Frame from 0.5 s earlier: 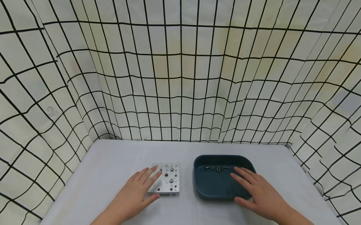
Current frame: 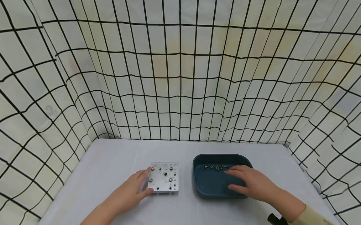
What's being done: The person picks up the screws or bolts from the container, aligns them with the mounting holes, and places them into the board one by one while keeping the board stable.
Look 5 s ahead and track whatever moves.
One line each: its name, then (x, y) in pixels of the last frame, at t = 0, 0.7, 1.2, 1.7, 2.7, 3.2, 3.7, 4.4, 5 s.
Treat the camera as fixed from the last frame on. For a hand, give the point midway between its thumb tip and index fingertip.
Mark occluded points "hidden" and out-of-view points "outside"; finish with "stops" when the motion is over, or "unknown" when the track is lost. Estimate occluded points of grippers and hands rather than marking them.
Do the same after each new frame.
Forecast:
large silver bolt: (207, 167) (207, 167) hidden hidden hidden (205, 165) (204, 159) (172, 169) (165, 173)
right hand: (219, 179) (207, 167) (202, 167) (201, 168) (198, 170) (198, 166) (196, 160) (166, 169) (157, 173)

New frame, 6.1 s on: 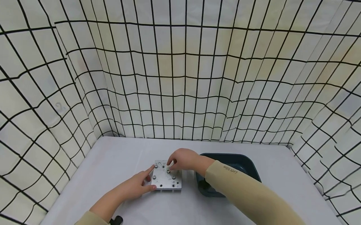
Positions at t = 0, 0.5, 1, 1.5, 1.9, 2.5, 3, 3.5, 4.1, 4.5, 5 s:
small silver screw: hidden hidden hidden hidden hidden hidden (211, 164) (208, 161) (186, 167) (170, 175) (161, 184)
right hand: (162, 168) (187, 161) (209, 164) (208, 166) (208, 167) (205, 168) (203, 165) (200, 161) (179, 167) (163, 174) (155, 183)

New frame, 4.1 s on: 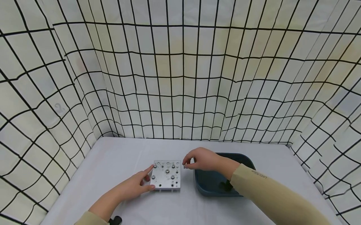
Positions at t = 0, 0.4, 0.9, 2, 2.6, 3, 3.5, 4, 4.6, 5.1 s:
small silver screw: (184, 166) (169, 175) (160, 183) stops
right hand: (178, 166) (162, 174) (154, 182) (154, 184) (165, 170) (197, 164) (213, 165) (210, 167) stops

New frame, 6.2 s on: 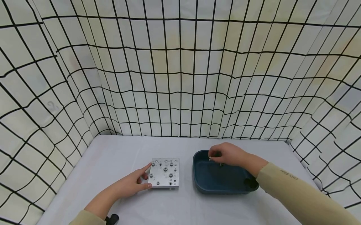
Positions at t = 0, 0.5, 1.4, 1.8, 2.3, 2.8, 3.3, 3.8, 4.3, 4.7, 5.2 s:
small silver screw: (210, 159) (193, 165) (170, 181) stops
small silver screw: (220, 165) hidden hidden hidden hidden hidden hidden hidden hidden hidden (213, 159)
right hand: (203, 159) (186, 165) (164, 179) (163, 181) (164, 179) (181, 164) (209, 161) (213, 165) (212, 165) (211, 165) (208, 162)

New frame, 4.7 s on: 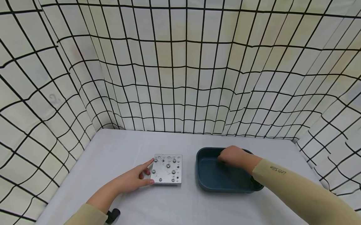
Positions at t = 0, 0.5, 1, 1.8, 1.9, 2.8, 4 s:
small silver screw: hidden (217, 157) (214, 155) (181, 153) (175, 155) (163, 160) (163, 161)
right hand: (215, 163) (212, 160) (206, 155) (174, 154) (169, 154) (155, 159) (173, 154)

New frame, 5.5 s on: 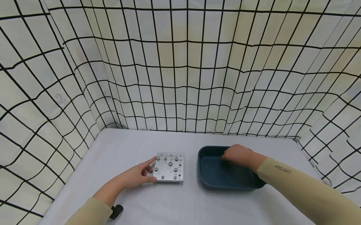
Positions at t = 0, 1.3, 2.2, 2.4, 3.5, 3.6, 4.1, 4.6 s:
small silver screw: hidden (218, 156) (191, 150) (181, 149) (162, 154) stops
right hand: (219, 161) (212, 157) (183, 150) (174, 150) (154, 155) stops

